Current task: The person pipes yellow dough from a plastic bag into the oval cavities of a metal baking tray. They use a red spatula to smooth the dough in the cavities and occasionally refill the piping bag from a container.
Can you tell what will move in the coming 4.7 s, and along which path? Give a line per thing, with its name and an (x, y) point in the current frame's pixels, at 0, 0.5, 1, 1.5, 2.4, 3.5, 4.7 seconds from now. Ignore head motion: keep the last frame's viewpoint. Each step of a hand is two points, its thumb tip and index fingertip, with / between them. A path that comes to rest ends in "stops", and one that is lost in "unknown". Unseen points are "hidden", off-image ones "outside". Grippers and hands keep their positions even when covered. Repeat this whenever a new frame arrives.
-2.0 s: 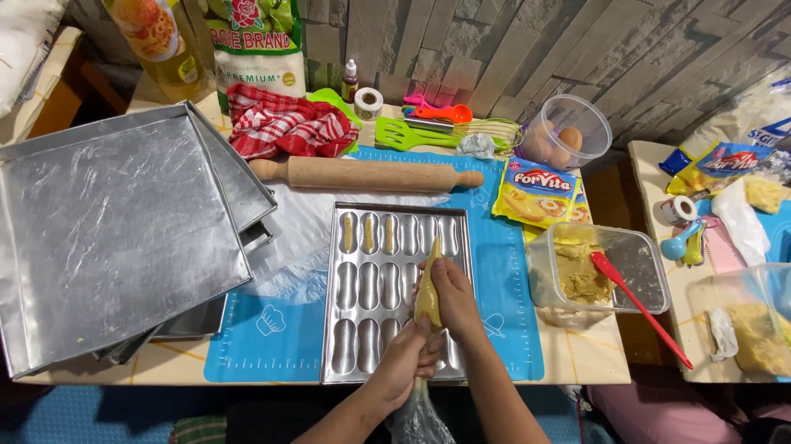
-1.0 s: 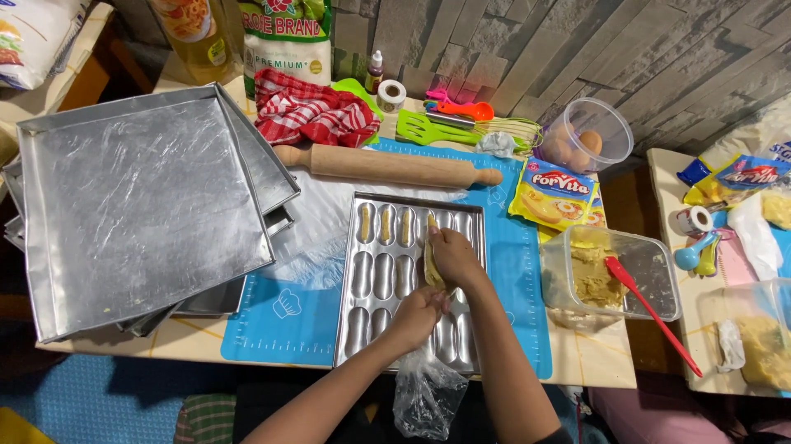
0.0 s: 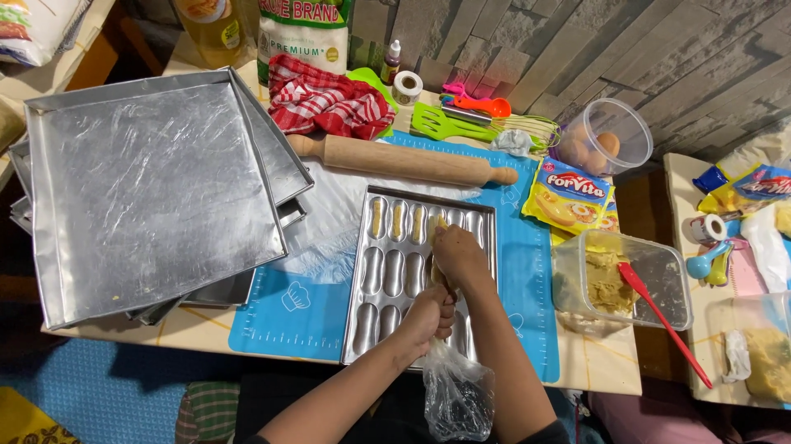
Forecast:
right hand: (442, 225)/(445, 243) (442, 225)/(446, 244) (442, 227)/(447, 244) (439, 227)/(447, 244) (442, 229)/(444, 245) (444, 237)/(444, 253) (447, 243)/(444, 253)

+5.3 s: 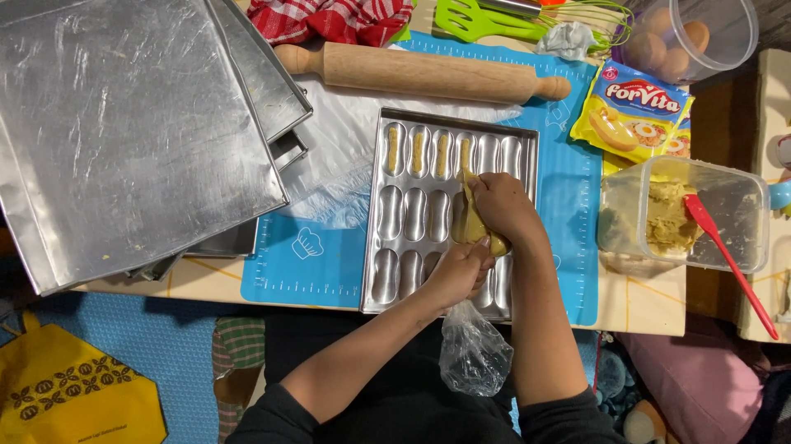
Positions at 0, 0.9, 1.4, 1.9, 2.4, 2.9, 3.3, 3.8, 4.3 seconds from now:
red spatula: (726, 255) (726, 255) (726, 255) (726, 255) (726, 255) (726, 255) (731, 251) (589, 184) (503, 171)
left hand: (487, 235)/(480, 267) (491, 239)/(483, 270) (492, 242)/(486, 271) (491, 250)/(499, 278) (488, 255)/(480, 280) (480, 267)/(484, 279) (482, 262)/(500, 271) (486, 263)/(486, 277) (482, 264)/(491, 258)
right hand: (476, 184)/(472, 197) (478, 191)/(471, 206) (482, 195)/(475, 212) (478, 197)/(472, 209) (474, 196)/(469, 208) (714, 210)/(710, 208) (744, 266)/(753, 253) (656, 188)/(609, 180) (517, 159)/(524, 181)

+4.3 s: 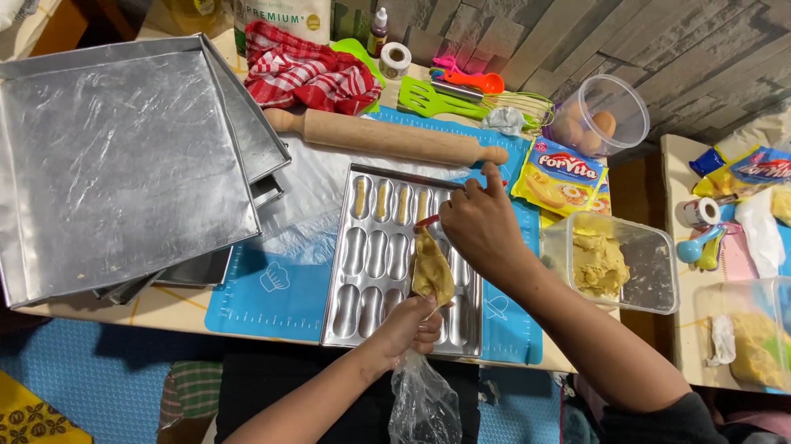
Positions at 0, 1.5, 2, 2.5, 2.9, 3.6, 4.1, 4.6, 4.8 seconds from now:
clear piping bag of yellow dough: (431, 271) (376, 267) (340, 235) (318, 237) (311, 242) (315, 249) stops
red spatula: (447, 213) (497, 173) (516, 175) (509, 175) (479, 183) (467, 193) (470, 198) (468, 197) (463, 199)
left hand: (433, 297)/(444, 295) (360, 290)/(374, 270) (296, 246)/(321, 261) (287, 235)/(309, 232) (279, 243)/(298, 236) (282, 241)/(306, 244) (281, 245)/(304, 250) (275, 242)/(300, 250) (274, 244)/(298, 252)
right hand: (457, 204)/(464, 222) (511, 178)/(502, 178) (521, 199)/(511, 177) (514, 172)/(494, 185) (479, 183)/(469, 187) (468, 189)/(458, 193) (470, 192)/(458, 198) (466, 195)/(457, 199) (464, 195)/(457, 199)

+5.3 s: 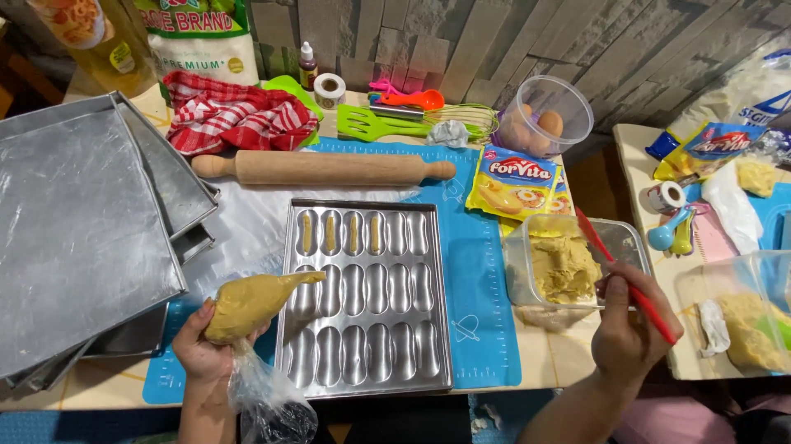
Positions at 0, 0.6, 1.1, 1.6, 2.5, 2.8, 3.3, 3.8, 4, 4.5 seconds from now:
clear piping bag of yellow dough: (247, 306) (251, 295) (359, 349) (403, 335) (407, 355) (412, 351) (413, 347) (389, 370) (369, 347) (367, 336)
red spatula: (618, 270) (560, 263) stops
left hand: (207, 306)/(233, 299) (216, 304)/(243, 293) (344, 373)/(367, 351) (393, 378)/(401, 388) (411, 385)/(406, 410) (391, 396)/(401, 416) (389, 424)/outside (348, 381)/(397, 365) (352, 333)/(380, 314) (367, 329)/(373, 302)
right hand: (619, 276)/(612, 265) (630, 325)/(614, 299) (365, 372)/(340, 320) (394, 325)/(385, 317) (416, 404)/(372, 318) (394, 413)/(363, 359) (408, 390)/(408, 420) (397, 410)/(399, 441) (389, 400)/(379, 414) (392, 371)/(376, 365)

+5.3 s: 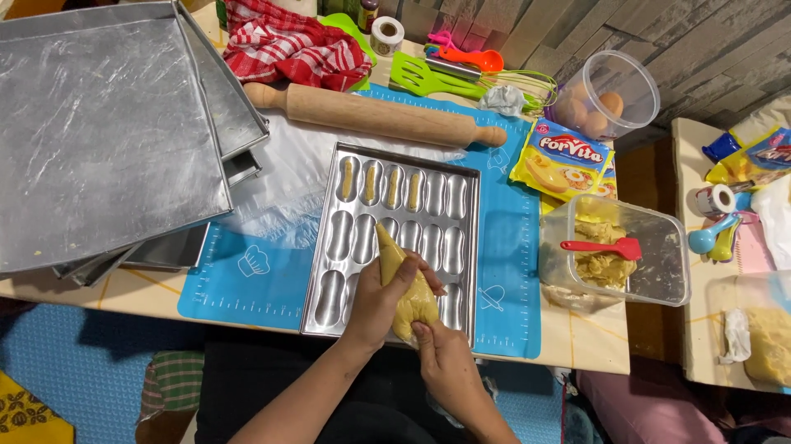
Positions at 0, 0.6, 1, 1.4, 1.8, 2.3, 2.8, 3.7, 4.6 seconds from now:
clear piping bag of yellow dough: (410, 294) (448, 273) (437, 262) (462, 274) (441, 254) (439, 241) (430, 239) stops
left hand: (417, 259)/(425, 267) (459, 258)/(465, 245) (450, 273)/(445, 239) (470, 306)/(447, 244) (450, 257)/(463, 282) (448, 243)/(452, 275) (436, 248)/(445, 266) (430, 245)/(441, 269) (432, 244)/(449, 272)
right hand: (418, 325)/(417, 341) (452, 302)/(443, 334) (508, 280)/(475, 297) (470, 238)/(448, 258) (448, 206)/(436, 216) (448, 190)/(443, 217) (440, 186)/(440, 212) stops

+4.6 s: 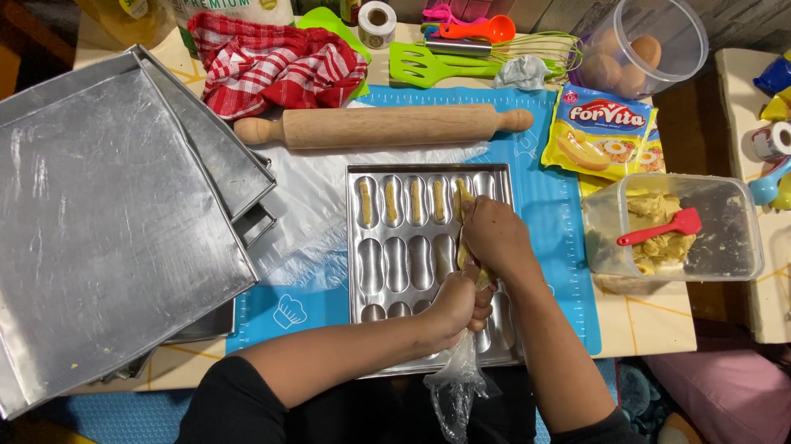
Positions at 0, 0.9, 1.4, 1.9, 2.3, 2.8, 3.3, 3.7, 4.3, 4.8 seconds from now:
clear piping bag of yellow dough: (466, 259) (467, 260) (468, 262) (469, 263) (470, 266) (470, 268) (470, 272) (470, 276) (471, 281) (473, 289)
left hand: (469, 259)/(494, 289) (469, 261)/(495, 293) (471, 263)/(498, 295) (471, 264)/(497, 297) (473, 267)/(499, 300) (474, 271)/(500, 303) (475, 278)/(501, 308) (476, 280)/(501, 311) (476, 284)/(502, 315) (482, 286)/(473, 318)
right hand: (470, 202)/(476, 218) (472, 207)/(477, 225) (473, 210)/(477, 229) (476, 211)/(476, 229) (479, 215)/(479, 232) (478, 217)/(479, 236) (478, 221)/(479, 243) (480, 227)/(479, 245) (478, 232)/(476, 245) (475, 229)/(477, 252)

